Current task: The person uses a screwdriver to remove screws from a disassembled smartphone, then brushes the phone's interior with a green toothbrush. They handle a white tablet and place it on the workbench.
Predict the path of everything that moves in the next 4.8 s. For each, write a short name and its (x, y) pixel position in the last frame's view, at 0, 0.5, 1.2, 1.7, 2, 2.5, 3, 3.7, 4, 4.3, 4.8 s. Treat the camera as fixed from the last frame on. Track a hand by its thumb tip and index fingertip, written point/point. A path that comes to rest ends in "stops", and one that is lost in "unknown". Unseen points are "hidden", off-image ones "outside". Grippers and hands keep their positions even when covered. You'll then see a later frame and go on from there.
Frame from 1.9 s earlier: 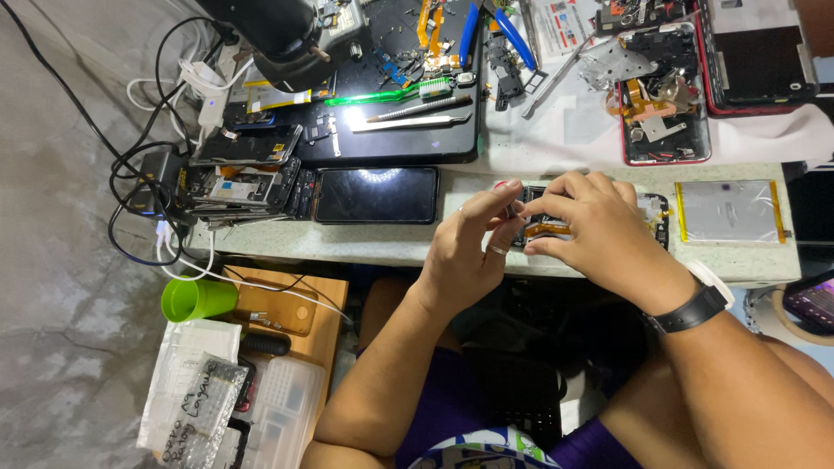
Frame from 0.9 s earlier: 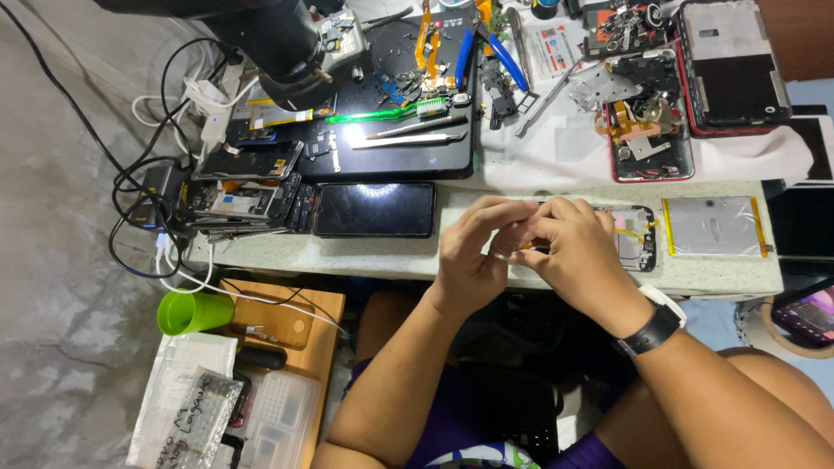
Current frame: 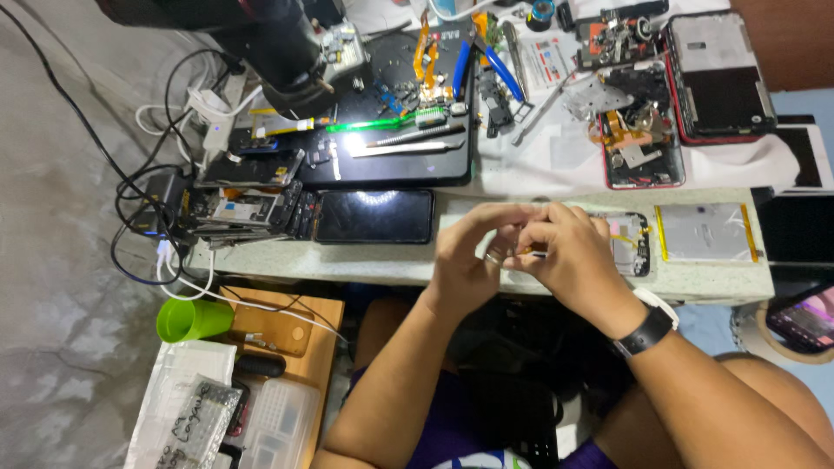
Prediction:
silver precision screwdriver with red cap: hidden hidden hidden hidden hidden (502, 226) (475, 187) stops
left hand: (513, 231)/(524, 211) (522, 231)/(530, 211) (514, 246)/(530, 223) (507, 254)/(537, 225) (515, 247)/(527, 223) (507, 234)/(490, 199) (466, 184)/(426, 175) (474, 187)/(435, 174) (476, 187)/(437, 173) (480, 188)/(441, 173) (469, 183)/(432, 170)
right hand: (508, 264)/(522, 252) (514, 262)/(517, 252) (516, 264)/(519, 245) (515, 264)/(519, 246) (515, 264)/(522, 247) (512, 266)/(525, 245) (559, 211)/(564, 200) (535, 203)/(536, 189) (530, 207)/(534, 194) stops

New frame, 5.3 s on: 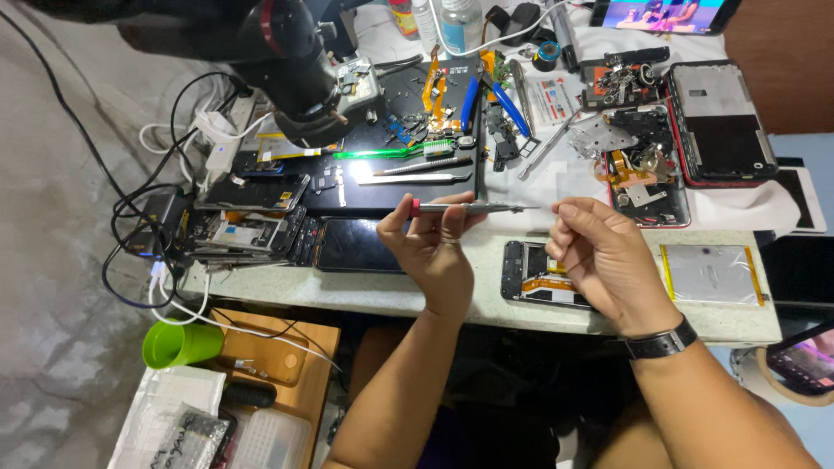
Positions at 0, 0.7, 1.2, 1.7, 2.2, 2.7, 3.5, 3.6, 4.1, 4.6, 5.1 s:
silver precision screwdriver with red cap: (476, 208) (498, 204) (500, 205) (500, 202) (499, 199) (495, 201) (468, 240) (470, 239) (482, 227) (478, 237) (474, 247)
left hand: (458, 209)/(416, 196) (487, 211)/(443, 192) (494, 213)/(450, 194) (495, 208)/(451, 189) (503, 206)/(454, 184) (495, 207)/(445, 187) (474, 246)/(455, 218) (474, 243)/(454, 218) (487, 232)/(472, 211) (482, 241)/(464, 216) (479, 252)/(462, 228)
right hand: (569, 209)/(562, 209) (574, 212)/(570, 209) (568, 214)/(571, 214) (567, 212)/(568, 211) (564, 216)/(566, 208) (570, 214)/(575, 202) (511, 303)/(513, 236) (512, 304)/(517, 233) (513, 306)/(521, 222) (513, 304)/(523, 222) (512, 303)/(523, 231)

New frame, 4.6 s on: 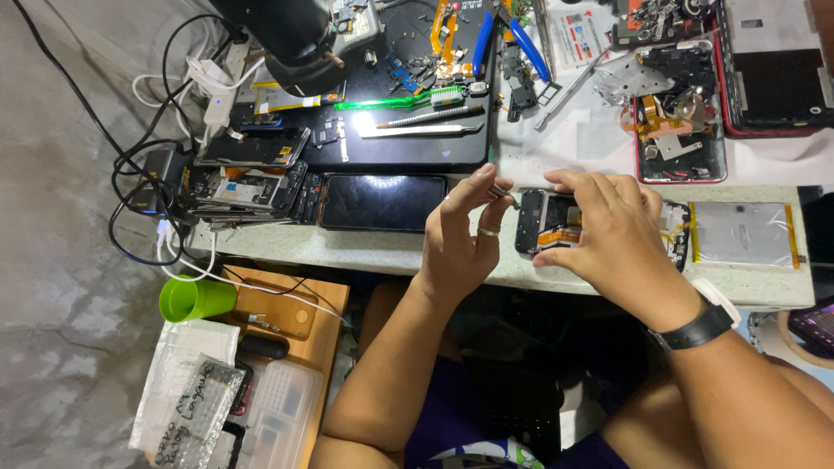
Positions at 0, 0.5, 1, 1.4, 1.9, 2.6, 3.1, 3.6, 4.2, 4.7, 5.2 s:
silver precision screwdriver with red cap: (502, 193) (497, 205) (501, 207) (503, 206) (512, 204) (534, 194) (525, 190) (521, 188) (465, 155) (497, 156) (509, 161)
left hand: (505, 198)/(487, 169) (501, 210)/(484, 183) (506, 210)/(492, 177) (507, 209)/(496, 178) (515, 209)/(511, 180) (537, 193)/(543, 164) (531, 191)/(528, 166) (524, 190)/(524, 164) (466, 164)/(421, 143) (484, 158)/(450, 133) (499, 159)/(464, 134)
right hand: (537, 267)/(551, 176) (536, 266)/(551, 187) (536, 264)/(544, 212) (535, 263)/(544, 213) (536, 262)/(544, 213) (532, 259)/(535, 222) (533, 258)/(533, 226) (536, 256)/(535, 225) (536, 257)/(533, 228) (558, 214)/(571, 209) (568, 194)/(575, 173)

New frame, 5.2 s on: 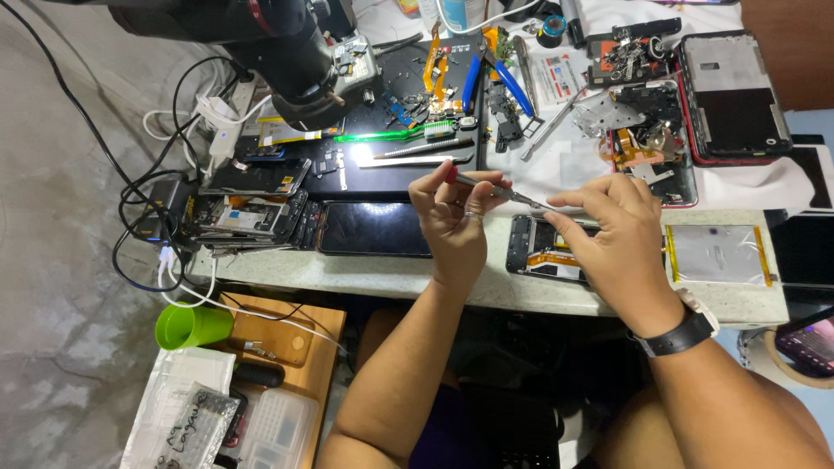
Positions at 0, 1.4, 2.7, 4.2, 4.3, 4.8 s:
silver precision screwdriver with red cap: (495, 190) (501, 197) (500, 198) (504, 195) (503, 195) (492, 224)
left hand: (486, 188)/(454, 166) (497, 191)/(470, 163) (488, 202)/(449, 182) (509, 205)/(460, 187) (508, 204)/(457, 185) (495, 235)/(485, 196)
right hand: (549, 220)/(555, 201) (554, 234)/(556, 226) (575, 212)/(572, 212) (579, 209)/(573, 201) (579, 207)/(573, 197) (525, 279)/(527, 243)

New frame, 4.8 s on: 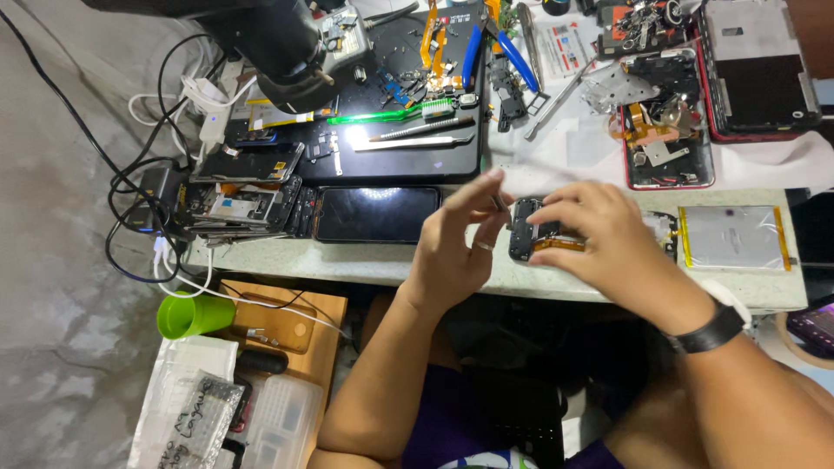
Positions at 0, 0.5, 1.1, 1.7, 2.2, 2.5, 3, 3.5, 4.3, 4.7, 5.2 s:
silver precision screwdriver with red cap: (500, 205) (507, 213) (517, 218) hidden hidden hidden hidden hidden (516, 210) (444, 199) (437, 204)
opened smartphone frame with orange flex cables: (593, 237) (591, 235) (591, 238) (594, 235) (598, 236) (597, 235) (597, 233) (596, 234) (595, 234) (588, 230) (607, 162)
left hand: (503, 216)/(493, 174) (509, 226)/(510, 190) (514, 230)/(522, 192) (521, 211)/(532, 192) (528, 211)/(529, 191) (524, 205)/(530, 187) (527, 218)/(525, 187) (520, 231)/(527, 212) (509, 221)/(506, 190) (442, 201)/(396, 176) (440, 207)/(394, 195)
right hand: (534, 262)/(536, 223) (531, 261)/(533, 224) (531, 260)/(531, 224) (528, 260)/(525, 236) (531, 261)/(528, 238) (530, 258)/(529, 237) (531, 258)/(526, 233) (529, 260)/(525, 232) (534, 257)/(534, 212) (572, 281)/(574, 195) (599, 209)/(635, 130)

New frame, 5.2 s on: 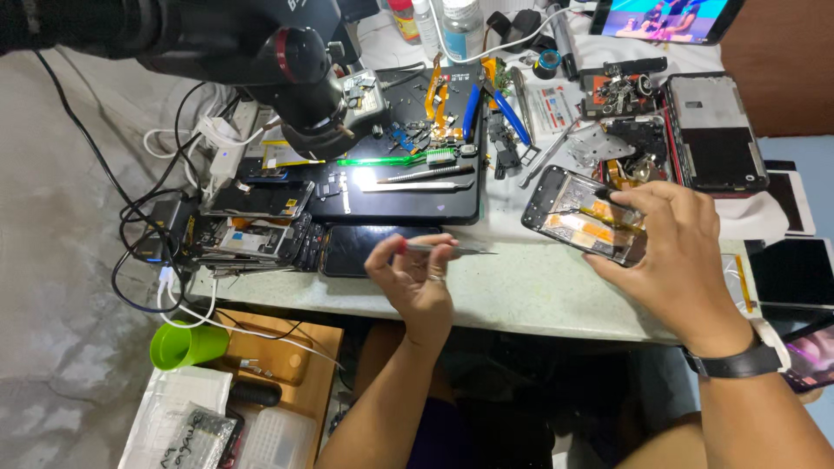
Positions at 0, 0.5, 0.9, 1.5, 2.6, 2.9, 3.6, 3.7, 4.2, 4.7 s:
silver precision screwdriver with red cap: (443, 249) (523, 275) (531, 258) hidden (560, 264) stops
opened smartphone frame with orange flex cables: (596, 219) (596, 219) (592, 224) (563, 236) (563, 170) (561, 170) (571, 173) (572, 174) (589, 174) (587, 178)
left hand: (444, 250)/(404, 238) (500, 278)/(505, 279) (508, 269)/(516, 265) (515, 254)/(495, 208) (530, 246)/(510, 229) (527, 246)/(508, 233) (537, 251)/(522, 241) stops
right hand: (589, 259)/(620, 194) (589, 260)/(616, 198) (589, 260)/(603, 206) (577, 271)/(597, 223) (575, 231)/(566, 229) (573, 252)/(564, 219) (585, 252)/(574, 226) (586, 252)/(577, 226) (585, 260)/(589, 232) (585, 263)/(586, 234)

